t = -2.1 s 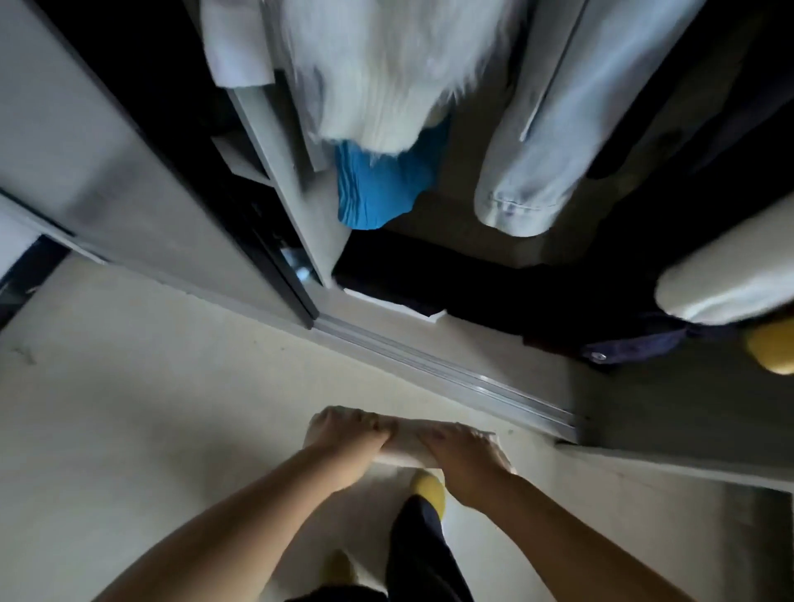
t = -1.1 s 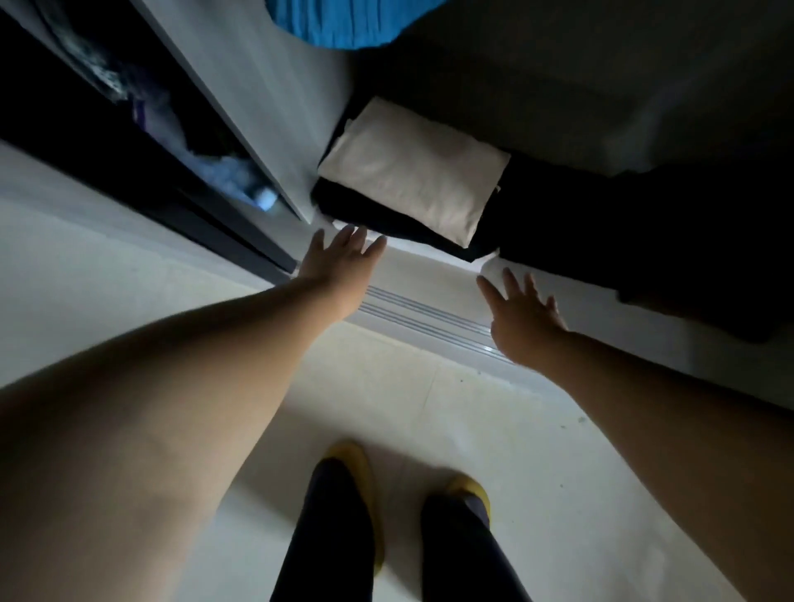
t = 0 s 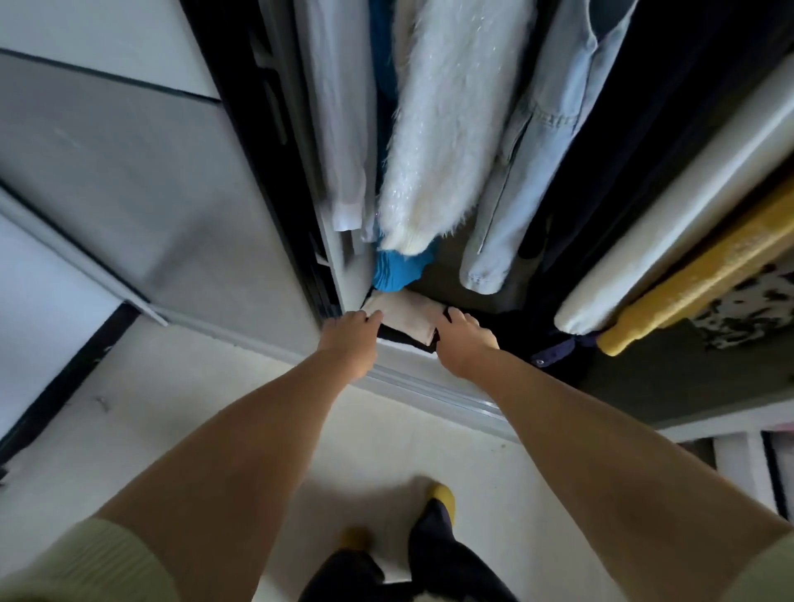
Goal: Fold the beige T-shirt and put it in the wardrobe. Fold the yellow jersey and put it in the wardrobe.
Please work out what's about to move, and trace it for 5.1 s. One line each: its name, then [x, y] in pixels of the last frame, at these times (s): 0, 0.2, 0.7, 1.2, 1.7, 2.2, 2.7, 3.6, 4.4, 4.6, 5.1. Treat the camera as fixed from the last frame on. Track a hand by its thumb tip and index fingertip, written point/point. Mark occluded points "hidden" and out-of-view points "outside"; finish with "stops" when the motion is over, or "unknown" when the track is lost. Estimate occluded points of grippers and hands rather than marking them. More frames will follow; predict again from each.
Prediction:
left hand: [370, 339]/[375, 312] [397, 328]/[408, 298] [607, 482]/[632, 452] outside outside outside outside outside outside outside unknown
right hand: [447, 339]/[439, 315] [475, 360]/[477, 333] [700, 584]/[699, 541] outside outside outside outside outside outside unknown

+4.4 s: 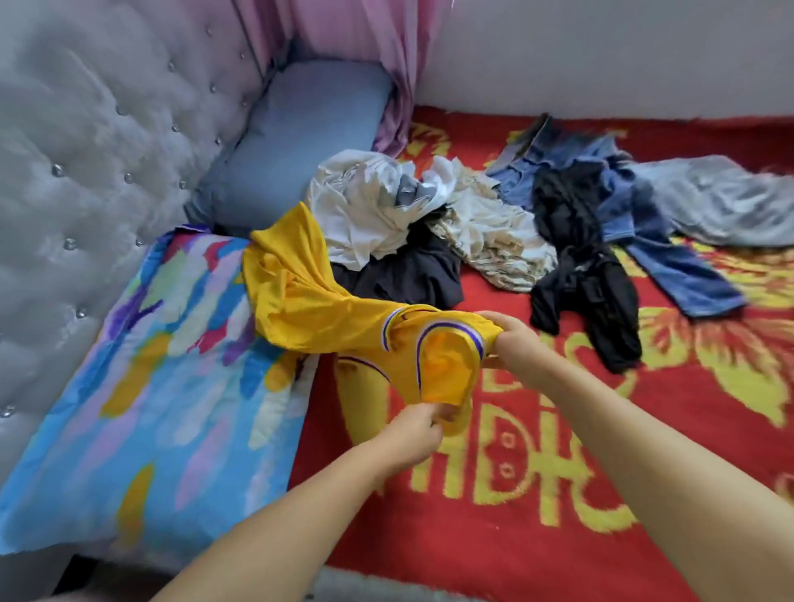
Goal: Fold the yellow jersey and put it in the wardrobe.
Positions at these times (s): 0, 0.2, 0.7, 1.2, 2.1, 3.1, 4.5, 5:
yellow Lakers jersey: [354, 323] [410, 298] [526, 388] [475, 312] [463, 300] [470, 306] [528, 262] [561, 131]
left hand: [436, 425]/[458, 414] [453, 348]/[454, 332] [588, 210]/[606, 87] [529, 31]/[579, 27] [325, 49]/[305, 48] outside/[378, 16] outside outside
right hand: [478, 351]/[454, 332] [540, 285]/[518, 273] [633, 113]/[592, 109] [552, 237]/[552, 255] outside outside outside outside

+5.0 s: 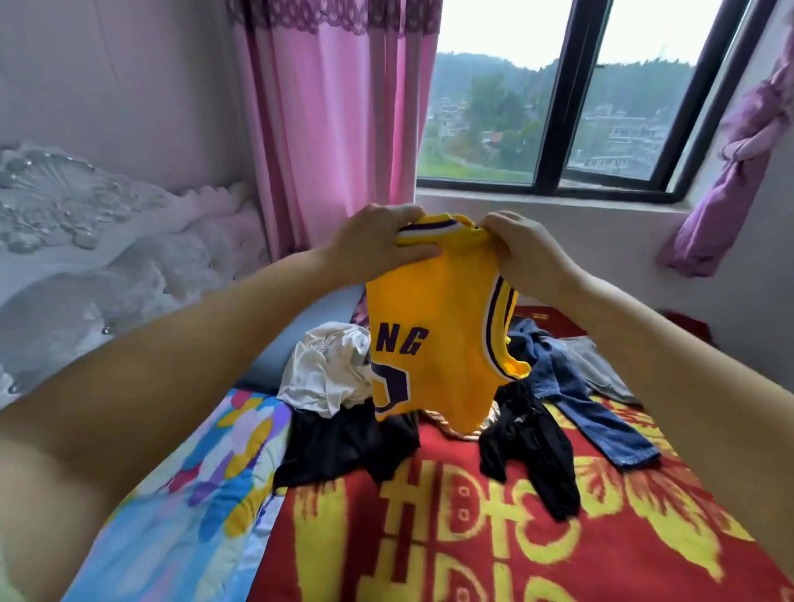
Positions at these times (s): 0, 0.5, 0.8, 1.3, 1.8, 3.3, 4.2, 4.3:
yellow Lakers jersey: [440, 335] [412, 541] outside [419, 566] [421, 574] outside [422, 594] [419, 594]
left hand: [435, 248]/[418, 239] outside outside outside/[384, 575] outside outside [414, 579]/[413, 545] [402, 576]/[395, 541]
right hand: [493, 243]/[476, 234] outside outside outside/[438, 592] outside outside [414, 583]/[413, 547] [427, 582]/[427, 547]

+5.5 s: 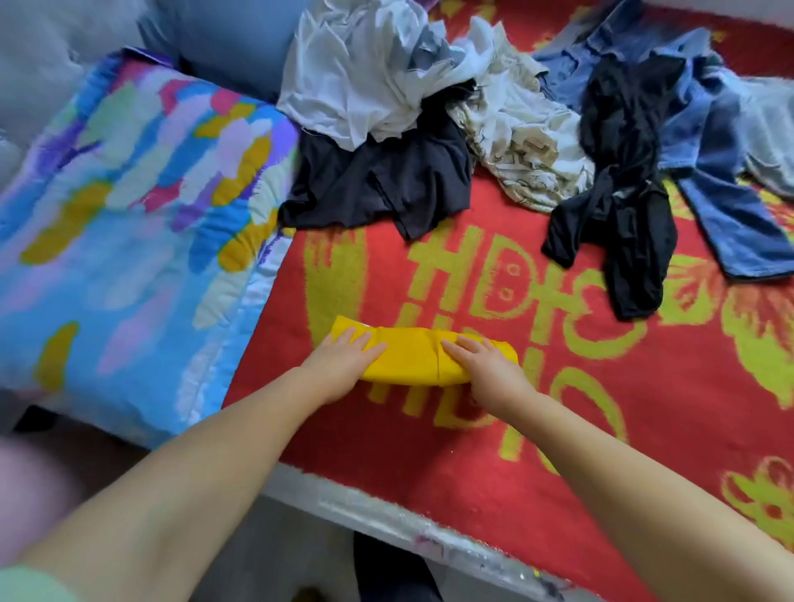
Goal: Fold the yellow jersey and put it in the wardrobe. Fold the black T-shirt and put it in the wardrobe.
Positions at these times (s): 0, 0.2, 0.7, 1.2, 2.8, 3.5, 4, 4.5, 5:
yellow Lakers jersey: [416, 356] [365, 409] outside outside outside outside outside outside hidden
left hand: [339, 361]/[384, 336] [273, 422]/[326, 381] outside outside outside outside unknown
right hand: [488, 375]/[442, 336] [447, 409]/[391, 373] outside outside outside outside unknown

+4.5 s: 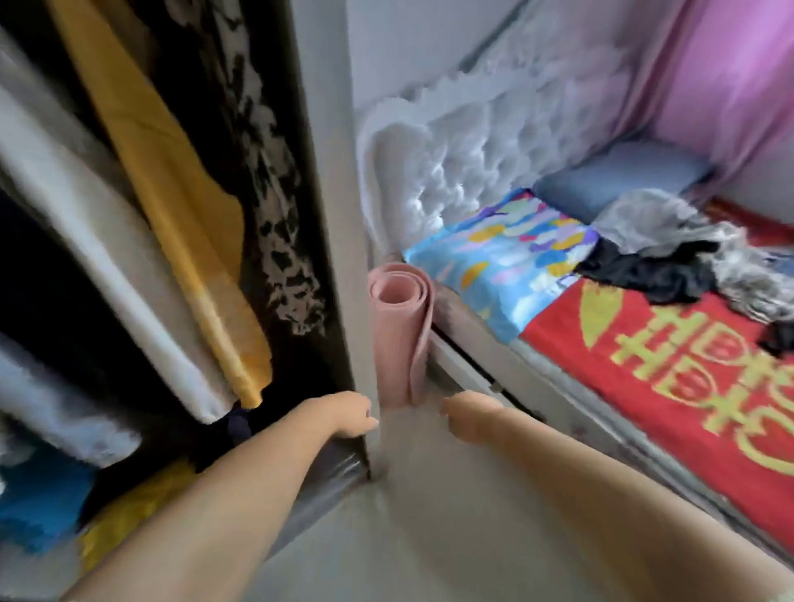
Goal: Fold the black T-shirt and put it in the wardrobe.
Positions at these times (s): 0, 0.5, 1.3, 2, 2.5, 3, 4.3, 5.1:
black T-shirt: [648, 271] [648, 271] [648, 271] [669, 276] [671, 314] outside outside outside
left hand: [375, 418]/[353, 429] [607, 363]/[587, 367] [641, 275]/[633, 280] [622, 280]/[625, 283] [621, 331]/[620, 331] [718, 300]/[718, 301] outside outside
right hand: [457, 417]/[445, 414] [730, 413]/[709, 419] [726, 293]/[712, 302] [691, 312]/[677, 307] [698, 362]/[685, 364] outside outside outside

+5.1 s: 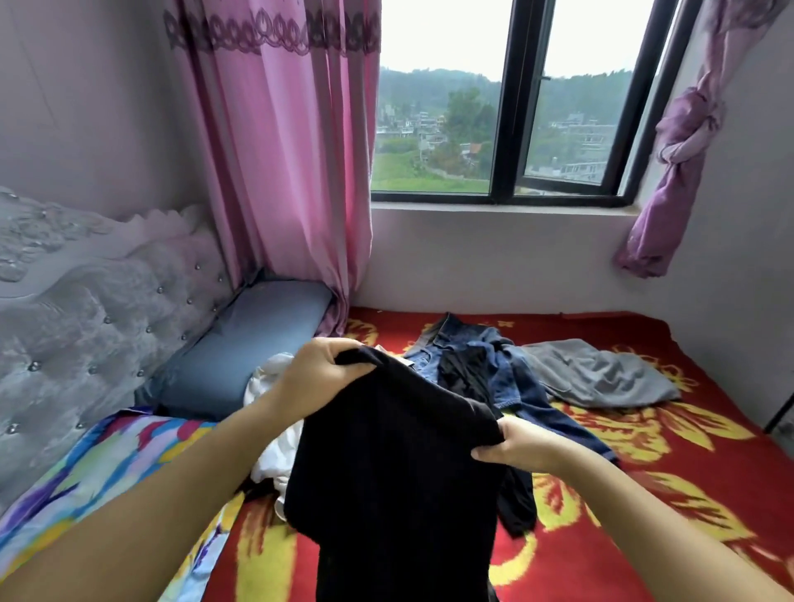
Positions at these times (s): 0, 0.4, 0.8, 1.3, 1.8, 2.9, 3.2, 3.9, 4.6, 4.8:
black T-shirt: [397, 478] [385, 470] [434, 487] [415, 447] [407, 352] [399, 442] [414, 441] [350, 428] [354, 394] [360, 383]
left hand: [373, 365]/[383, 366] [325, 389]/[322, 383] [417, 382]/[406, 388] [333, 343]/[314, 326] [288, 229]/[286, 219] [358, 310]/[405, 272] [354, 218]/[387, 225] [351, 266]/[388, 265] [266, 213]/[285, 202] [262, 202]/[282, 193]
right hand: [470, 455]/[474, 459] [437, 354]/[429, 361] [413, 376]/[422, 380] [492, 323]/[514, 311] [574, 208]/[566, 166] [383, 287]/[368, 278] [399, 279]/[385, 282] [393, 468]/[379, 451] [489, 345]/[506, 364] [465, 388]/[503, 391]

